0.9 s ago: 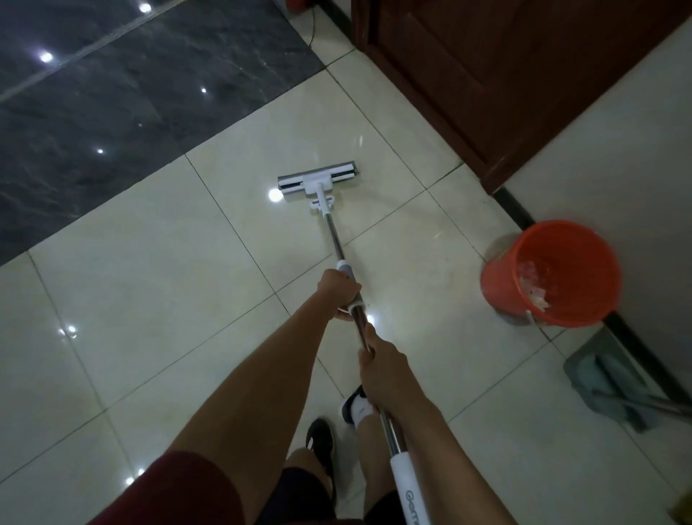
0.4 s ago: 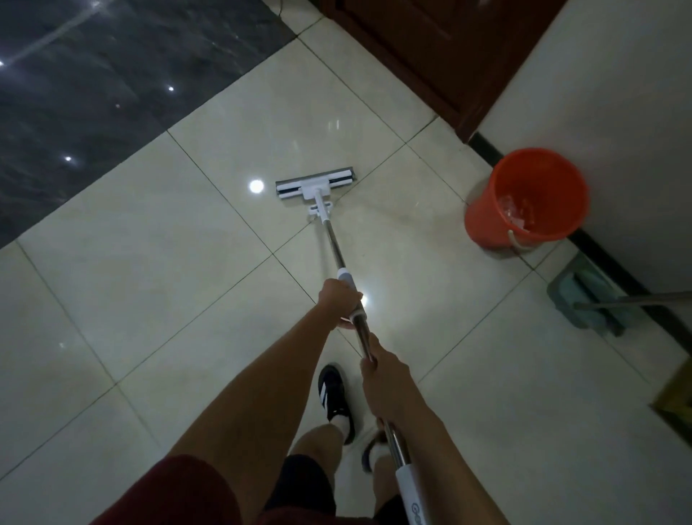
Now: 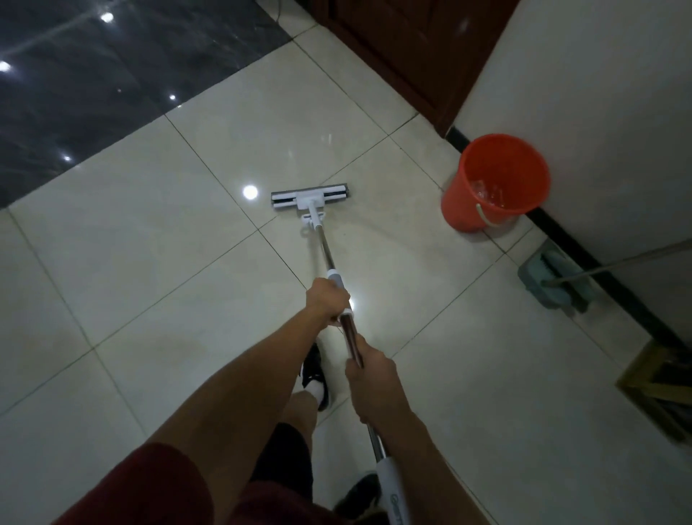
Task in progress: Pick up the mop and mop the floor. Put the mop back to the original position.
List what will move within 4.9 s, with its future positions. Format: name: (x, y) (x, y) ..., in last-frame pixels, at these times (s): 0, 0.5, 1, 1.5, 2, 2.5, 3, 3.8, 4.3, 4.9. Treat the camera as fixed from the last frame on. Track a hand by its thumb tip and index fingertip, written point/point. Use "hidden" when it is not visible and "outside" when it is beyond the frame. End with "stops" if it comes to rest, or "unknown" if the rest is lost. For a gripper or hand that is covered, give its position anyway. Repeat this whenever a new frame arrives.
white sponge mop with metal handle: (346, 315) (398, 418) (369, 312) (346, 192) (355, 86) outside outside outside (447, 16) (529, 4)
left hand: (344, 299)/(342, 299) (392, 385)/(386, 381) (365, 289)/(356, 284) (346, 184)/(345, 187) (353, 88)/(351, 93) (329, 8)/(327, 13) outside (378, 9)/(379, 9) (423, 41)/(430, 42) (496, 46)/(501, 39)
right hand: (352, 356)/(345, 342) (411, 485)/(408, 448) (375, 336)/(375, 331) (345, 193)/(347, 189) (360, 73)/(356, 72) outside outside outside outside outside

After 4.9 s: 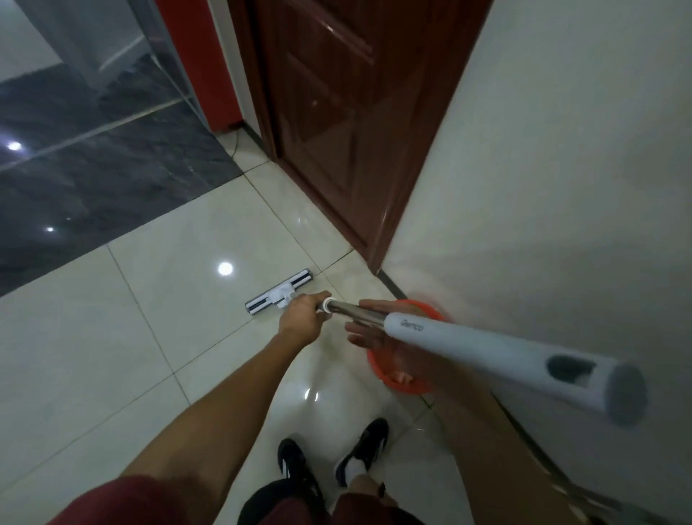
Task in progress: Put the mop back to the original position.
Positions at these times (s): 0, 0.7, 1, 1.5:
white sponge mop with metal handle: (337, 307) (357, 197) (378, 167) (426, 158)
left hand: (330, 314)/(335, 309) (348, 224)/(348, 221) (368, 198)/(369, 192) (410, 198)/(405, 204)
right hand: (361, 307)/(359, 307) (381, 155)/(379, 157) (405, 118)/(402, 119) (454, 104)/(447, 111)

